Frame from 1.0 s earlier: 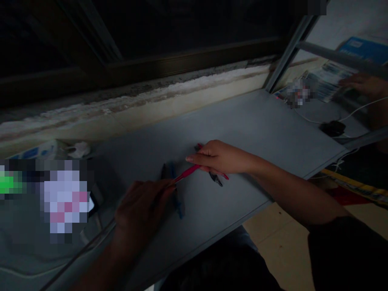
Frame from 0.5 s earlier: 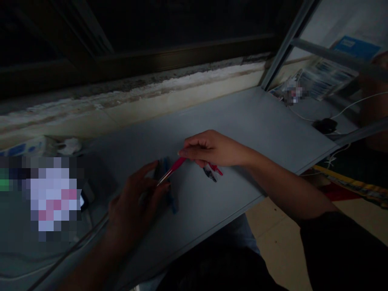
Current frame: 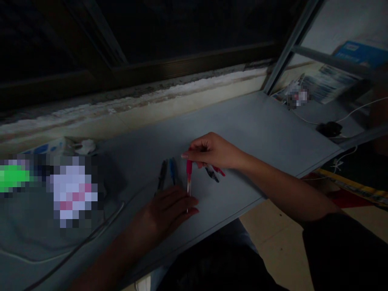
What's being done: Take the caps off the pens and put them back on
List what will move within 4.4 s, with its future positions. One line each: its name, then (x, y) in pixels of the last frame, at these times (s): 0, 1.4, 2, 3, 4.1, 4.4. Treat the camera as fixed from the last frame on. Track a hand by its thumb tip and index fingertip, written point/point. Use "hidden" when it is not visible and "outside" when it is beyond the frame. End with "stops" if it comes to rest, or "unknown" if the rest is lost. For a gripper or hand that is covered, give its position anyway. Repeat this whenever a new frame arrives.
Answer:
red pen: (189, 184) (190, 184) (190, 185) (200, 166) (198, 170) (198, 170)
blue pen: (174, 178) (174, 178) (174, 178) (168, 176) (179, 171) (176, 169)
left hand: (194, 208)/(198, 204) (196, 214)/(200, 211) (197, 221)/(201, 213) (171, 185)/(167, 191) (166, 186)/(174, 187) (166, 182)/(171, 181)
right hand: (178, 156)/(195, 162) (174, 169)/(192, 171) (175, 170)/(193, 173) (183, 175)/(195, 175) (182, 176)/(192, 168) (185, 165)/(187, 154)

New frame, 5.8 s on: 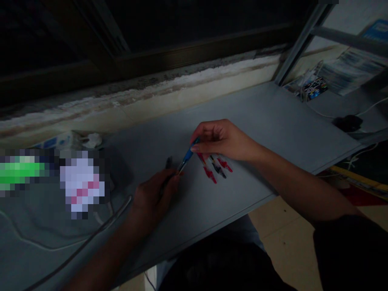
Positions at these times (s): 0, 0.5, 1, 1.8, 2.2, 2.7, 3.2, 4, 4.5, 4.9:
blue pen: (182, 167) (179, 164) (181, 167) (193, 179) (192, 179) (193, 177) (192, 176) (201, 162) (198, 167) (198, 167)
black pen with gray grip: (168, 167) (168, 167) (168, 167) (168, 167) (168, 167) (168, 167) (168, 167) (164, 180) (189, 178) (187, 172)
left hand: (177, 178)/(180, 175) (174, 175)/(175, 174) (174, 176)/(177, 175) (197, 209)/(200, 194) (201, 214)/(197, 206) (202, 212)/(197, 205) (202, 212)/(197, 203) (173, 183)/(161, 186) (185, 186)/(186, 186) (175, 180)/(171, 204)
right hand: (189, 151)/(198, 148) (192, 146)/(198, 149) (191, 153)/(204, 159) (185, 155)/(203, 160) (182, 162)/(201, 163) (182, 161)/(201, 165) (182, 168)/(200, 169) (190, 144)/(200, 141) (175, 171)/(200, 178) (188, 180)/(197, 168)

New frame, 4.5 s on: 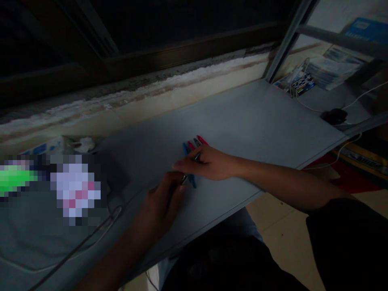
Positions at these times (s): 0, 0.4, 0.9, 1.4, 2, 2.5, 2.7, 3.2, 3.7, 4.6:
black pen with gray grip: (185, 176) (182, 171) (178, 166) (179, 163) (174, 161) (176, 165) (179, 170) (185, 173) (190, 176) (189, 176)
left hand: (181, 185)/(183, 184) (172, 179)/(169, 203) (168, 175)/(166, 192) (172, 176)/(172, 191) (171, 175)/(173, 172) (172, 176)/(175, 176) (176, 179)/(180, 181) (183, 190)/(188, 175) (197, 208)/(197, 203) (192, 208)/(200, 199)
right hand: (170, 170)/(196, 176) (184, 178)/(192, 166) (187, 157)/(189, 150) (191, 150)/(188, 140) (187, 157)/(192, 150) (187, 152)/(201, 156) (185, 153)/(197, 157) (180, 148)/(205, 157) (176, 161)/(198, 159) (178, 163)/(198, 161)

